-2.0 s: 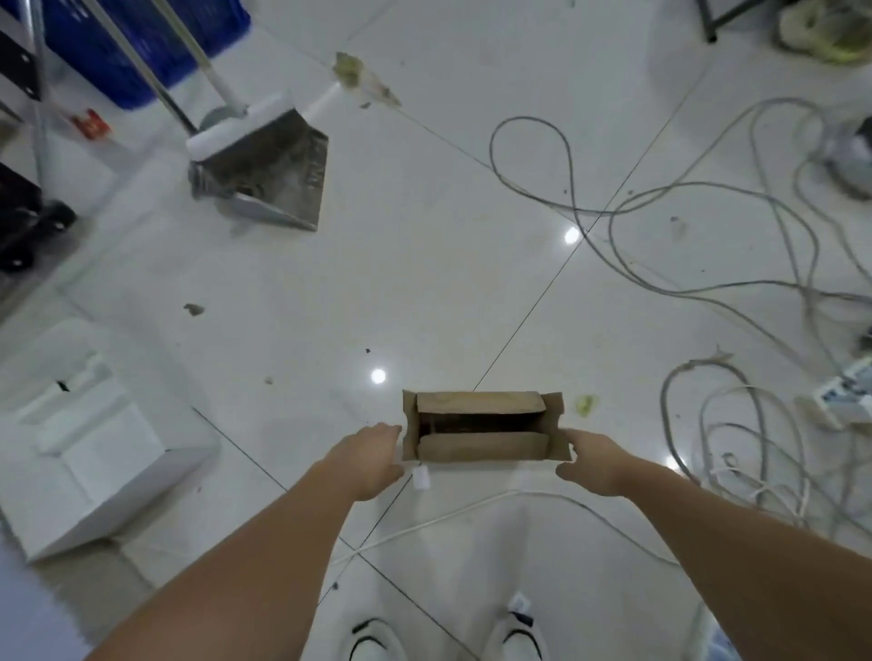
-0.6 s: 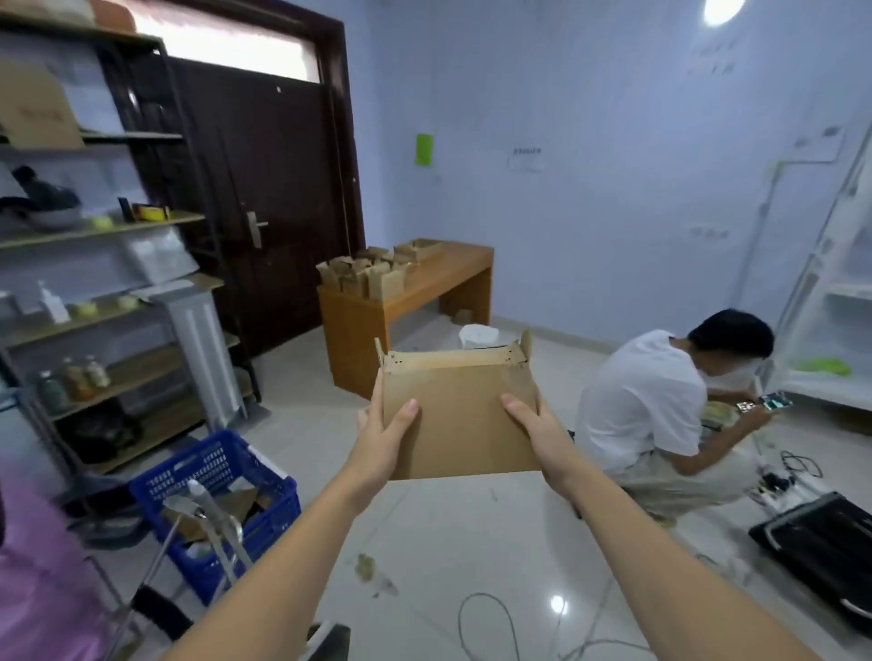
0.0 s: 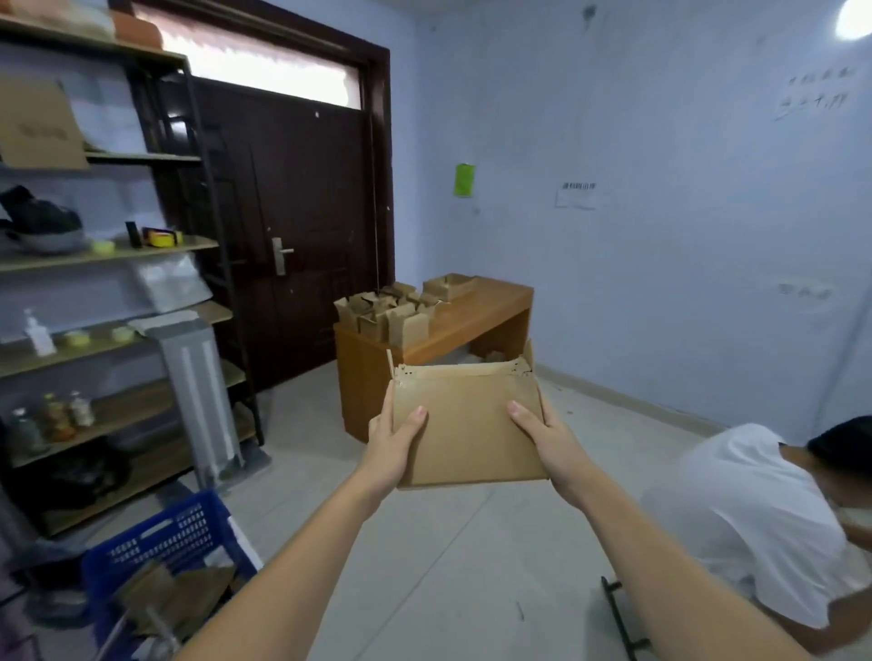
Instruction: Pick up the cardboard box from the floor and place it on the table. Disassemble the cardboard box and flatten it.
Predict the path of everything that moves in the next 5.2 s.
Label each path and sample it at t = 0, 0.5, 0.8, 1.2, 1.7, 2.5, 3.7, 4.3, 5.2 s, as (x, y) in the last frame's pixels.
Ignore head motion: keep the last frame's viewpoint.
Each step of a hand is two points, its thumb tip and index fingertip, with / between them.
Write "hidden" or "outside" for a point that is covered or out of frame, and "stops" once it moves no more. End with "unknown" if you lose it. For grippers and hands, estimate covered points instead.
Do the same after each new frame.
brown cardboard box with yellow sticker: (467, 425) (474, 330) (485, 305) (487, 281) (494, 268) (443, 250) (459, 294) (457, 301) (458, 301)
left hand: (423, 401)/(396, 375) (446, 309)/(429, 299) (461, 288)/(445, 283) (469, 267)/(455, 267) (480, 256)/(468, 255) (435, 240)/(423, 239) (457, 292)/(445, 287) (456, 303)/(443, 296) (455, 292)/(442, 288)
right hand: (508, 400)/(518, 375) (497, 310)/(503, 299) (504, 286)/(509, 278) (502, 267)/(504, 260) (506, 256)/(508, 252) (453, 240)/(453, 239) (466, 288)/(460, 283) (465, 301)/(462, 293) (460, 289)/(454, 282)

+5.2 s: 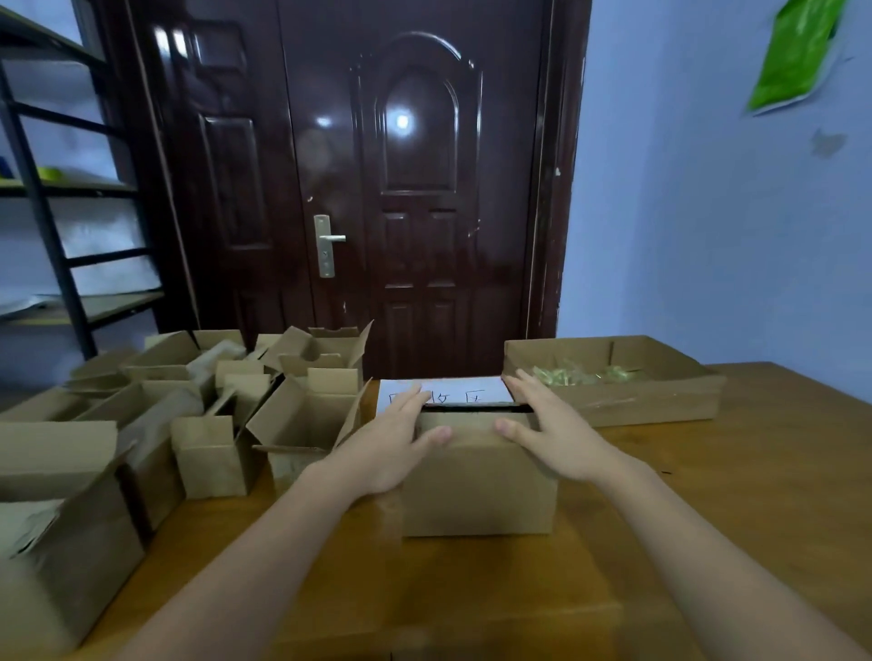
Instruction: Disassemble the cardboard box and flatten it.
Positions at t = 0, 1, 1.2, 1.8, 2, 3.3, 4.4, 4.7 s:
brown cardboard box with yellow sticker: (478, 470) (477, 470) (476, 469) (475, 470) (473, 469) (477, 470) (480, 441) (482, 441)
left hand: (451, 427)/(426, 384) (448, 439)/(446, 398) (445, 439)/(456, 403) (452, 469)/(447, 428) (450, 470)/(441, 445) (469, 481)/(449, 402) (453, 450)/(401, 382) (448, 474)/(380, 420)
right hand: (491, 421)/(506, 371) (497, 450)/(500, 398) (504, 449)/(499, 395) (499, 478)/(495, 430) (493, 477)/(493, 439) (482, 475)/(489, 393) (529, 449)/(572, 374) (540, 498)/(583, 439)

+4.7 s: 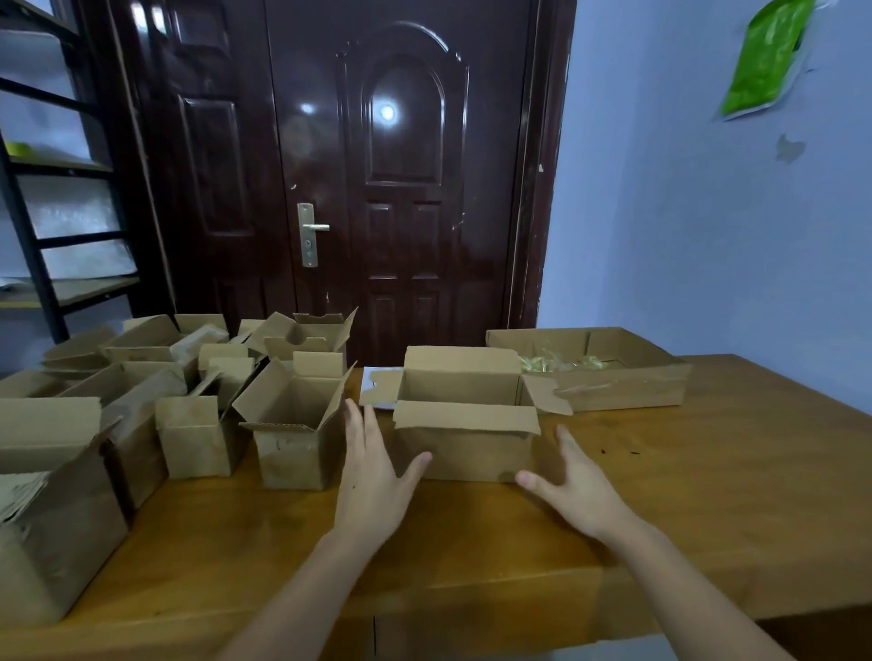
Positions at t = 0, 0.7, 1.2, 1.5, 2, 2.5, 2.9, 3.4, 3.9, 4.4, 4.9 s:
brown cardboard box with yellow sticker: (463, 420) (466, 390) (475, 427) (476, 467) (469, 470) (451, 463) stops
left hand: (430, 451)/(365, 400) (422, 439)/(390, 379) (437, 436)/(411, 382) (434, 463)/(406, 424) (437, 466)/(425, 413) (455, 469)/(446, 435) (455, 484)/(450, 427) (454, 485)/(459, 438) (459, 470)/(457, 444) (458, 491)/(456, 443) (460, 488)/(456, 441)
right hand: (517, 471)/(558, 420) (508, 442)/(528, 383) (526, 403)/(529, 380) (516, 418)/(519, 420) (515, 405)/(514, 404) (472, 450)/(465, 421) (475, 474)/(468, 438) (466, 490)/(465, 434) stops

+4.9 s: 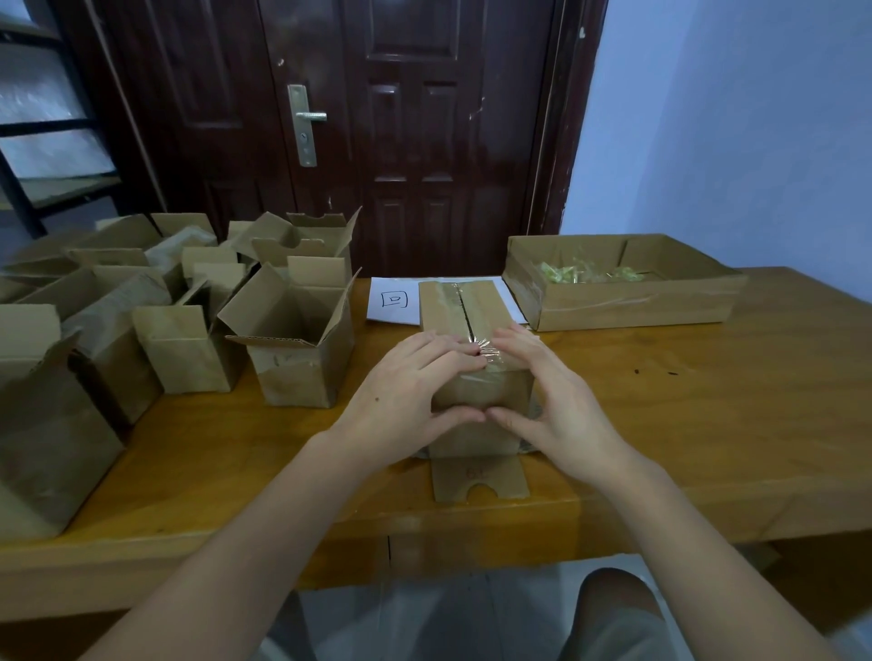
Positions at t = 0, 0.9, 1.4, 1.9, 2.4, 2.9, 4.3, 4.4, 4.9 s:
left hand: (483, 412)/(479, 360) (476, 397)/(482, 352) (464, 404)/(474, 396) (471, 392)/(478, 386) (468, 393)/(476, 382) (473, 395)/(478, 381) (478, 360)/(484, 353) (475, 356)/(481, 353) (469, 354)/(474, 354)
right hand: (491, 413)/(491, 344) (482, 419)/(478, 419) (481, 424)/(479, 421) (489, 406)/(481, 384) (494, 398)/(482, 389) (489, 393)/(483, 386) (496, 361)/(486, 356) (499, 355)/(489, 351) (489, 354)/(482, 324)

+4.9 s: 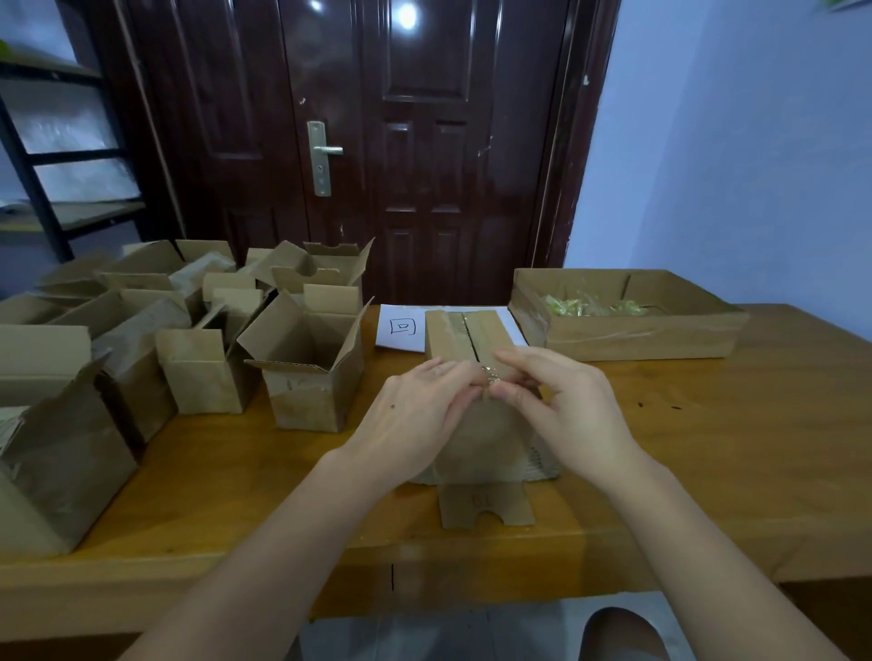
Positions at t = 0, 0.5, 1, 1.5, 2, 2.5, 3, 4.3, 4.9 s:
brown cardboard box with yellow sticker: (484, 414) (495, 415) (500, 415) (501, 434) stops
strip of clear packing tape: (485, 365) (481, 361) (480, 364) (481, 358) (474, 359) (482, 359) (497, 360) (519, 352) (534, 347)
left hand: (477, 384)/(482, 384) (465, 384)/(469, 373) (527, 414)/(476, 380) (475, 429)/(461, 380) (489, 385)/(466, 367) (493, 387)/(477, 351) (494, 388)/(471, 348) (526, 410)/(496, 362) (560, 401)/(503, 339)
right hand: (497, 385)/(490, 355) (488, 367)/(492, 371) (476, 375)/(471, 366) (482, 356)/(480, 367) (478, 356)/(480, 365) (484, 347)/(484, 320) (509, 349)/(512, 358) (518, 345)/(521, 345) (541, 340)/(547, 321)

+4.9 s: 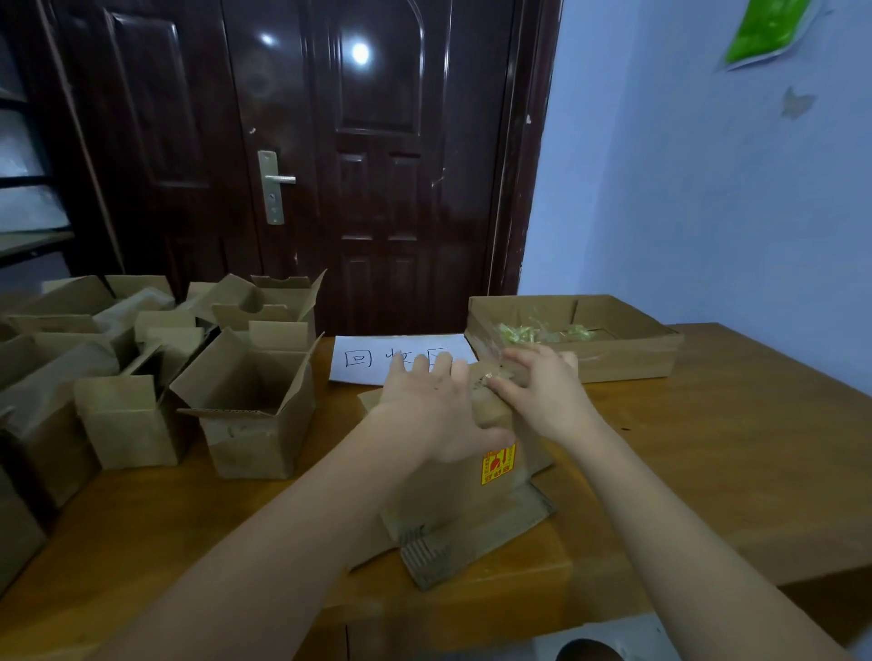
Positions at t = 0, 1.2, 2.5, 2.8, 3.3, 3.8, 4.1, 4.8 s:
brown cardboard box with yellow sticker: (452, 467) (448, 460) (448, 454) (447, 455) (438, 459) (427, 461) (431, 457) (426, 435)
strip of clear packing tape: (486, 379) (511, 378) (516, 333) hidden hidden hidden hidden hidden
left hand: (512, 434)/(456, 372) (516, 424)/(480, 374) (517, 425)/(480, 379) (516, 421)/(475, 381) (442, 437)/(418, 374) (403, 437)/(417, 389) (417, 452)/(427, 435) (433, 444)/(399, 340)
right hand: (493, 373)/(498, 353) (516, 381)/(514, 381) (530, 332)/(517, 336) (545, 322)/(532, 320) (461, 392)/(456, 350) (474, 417)/(458, 379) (465, 455)/(458, 436) (462, 470)/(464, 426)

